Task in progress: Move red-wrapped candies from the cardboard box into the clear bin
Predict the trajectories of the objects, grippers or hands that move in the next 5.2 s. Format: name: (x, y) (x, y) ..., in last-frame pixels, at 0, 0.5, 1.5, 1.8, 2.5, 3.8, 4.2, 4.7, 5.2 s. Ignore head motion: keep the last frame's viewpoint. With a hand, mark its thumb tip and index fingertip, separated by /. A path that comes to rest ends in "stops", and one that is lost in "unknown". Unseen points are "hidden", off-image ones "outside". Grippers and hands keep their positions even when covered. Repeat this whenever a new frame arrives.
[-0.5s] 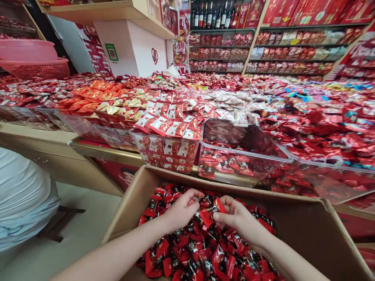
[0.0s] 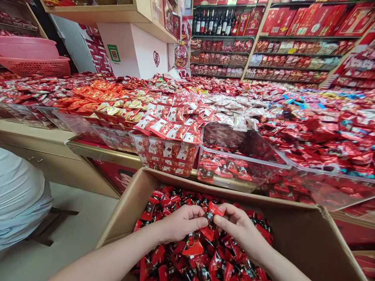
red and black wrapped candy: (213, 212) (217, 221) hidden hidden hidden hidden hidden hidden hidden
red and black wrapped candy: hidden hidden (193, 225) (194, 228) (192, 218) (246, 137) (221, 165) (215, 166) (215, 167)
left hand: (211, 223)/(206, 229) (213, 237)/(205, 243) (207, 228)/(207, 230) (208, 234)/(209, 232) (204, 219)/(207, 221) (196, 204)/(201, 206) (200, 217)/(204, 219) (194, 239)/(200, 231) unknown
right hand: (216, 218)/(214, 216) (212, 226)/(223, 228) (225, 157)/(220, 151) (230, 158)/(221, 152) (224, 144)/(224, 145) (247, 142)/(251, 138) (228, 177)/(226, 168) (227, 170)/(219, 166) (230, 171)/(222, 171)

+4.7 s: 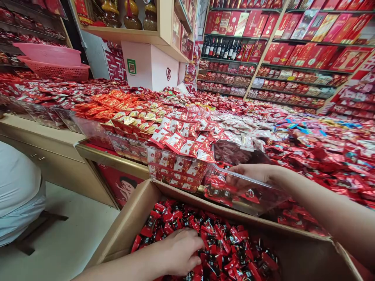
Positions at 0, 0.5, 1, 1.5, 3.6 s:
red and black wrapped candy: hidden hidden hidden (221, 203) (232, 169)

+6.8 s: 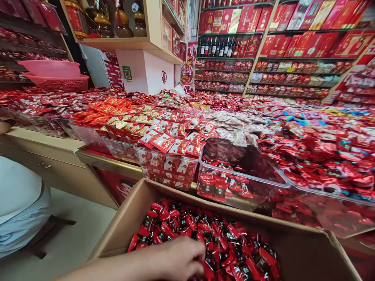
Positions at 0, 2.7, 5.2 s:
left hand: (202, 268)/(201, 264) (190, 259)/(192, 256) unknown
right hand: (231, 263)/(228, 273) (217, 142)/(219, 143) (194, 108)/(195, 107)

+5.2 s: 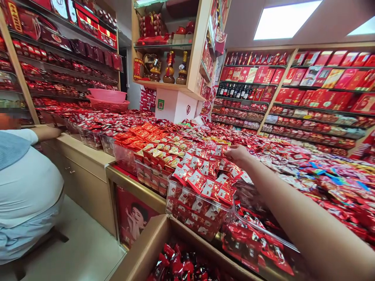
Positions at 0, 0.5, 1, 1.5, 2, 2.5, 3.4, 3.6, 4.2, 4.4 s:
right hand: (225, 147)/(225, 146) (230, 150)/(236, 155) unknown

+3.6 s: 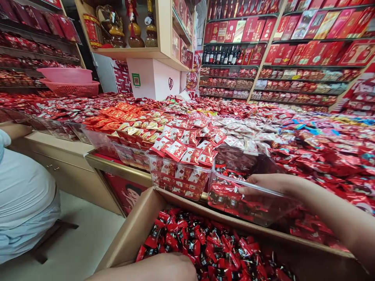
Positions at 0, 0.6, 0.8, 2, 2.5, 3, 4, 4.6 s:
red and black wrapped candy: hidden (207, 249) (207, 240) (217, 255) (216, 258) (301, 171) hidden hidden
red and black wrapped candy: hidden hidden hidden (214, 229) (218, 233) (210, 225) (257, 152) hidden
left hand: outside (214, 248)/(211, 238) (211, 244)/(210, 226) (218, 244)/(218, 238) (217, 249)/(213, 241) (210, 235)/(211, 219) (260, 164)/(262, 149) (244, 181)/(246, 180)
right hand: (238, 195)/(252, 199) (254, 205)/(254, 206) (256, 190)/(255, 195) (223, 256)/(223, 245) (219, 270)/(217, 239) (286, 181)/(291, 172) (242, 196)/(245, 198) (247, 200)/(251, 203)

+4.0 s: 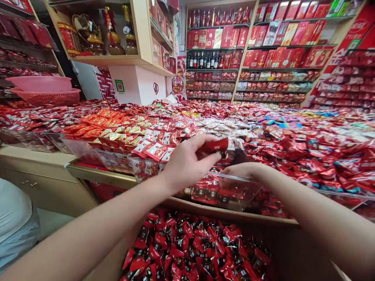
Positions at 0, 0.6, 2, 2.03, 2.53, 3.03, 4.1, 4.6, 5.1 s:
red and black wrapped candy: hidden hidden hidden hidden hidden hidden hidden (202, 223) (241, 179)
left hand: (220, 157)/(222, 144) (221, 175)/(224, 174) (216, 183)/(224, 180) (216, 183)/(224, 181) (218, 181)/(224, 181) (235, 170)/(239, 167) (197, 214)/(202, 223) (200, 221)/(203, 223) (200, 220)/(203, 229)
right hand: (219, 188)/(223, 190) (223, 191)/(227, 194) (233, 186)/(226, 187) stops

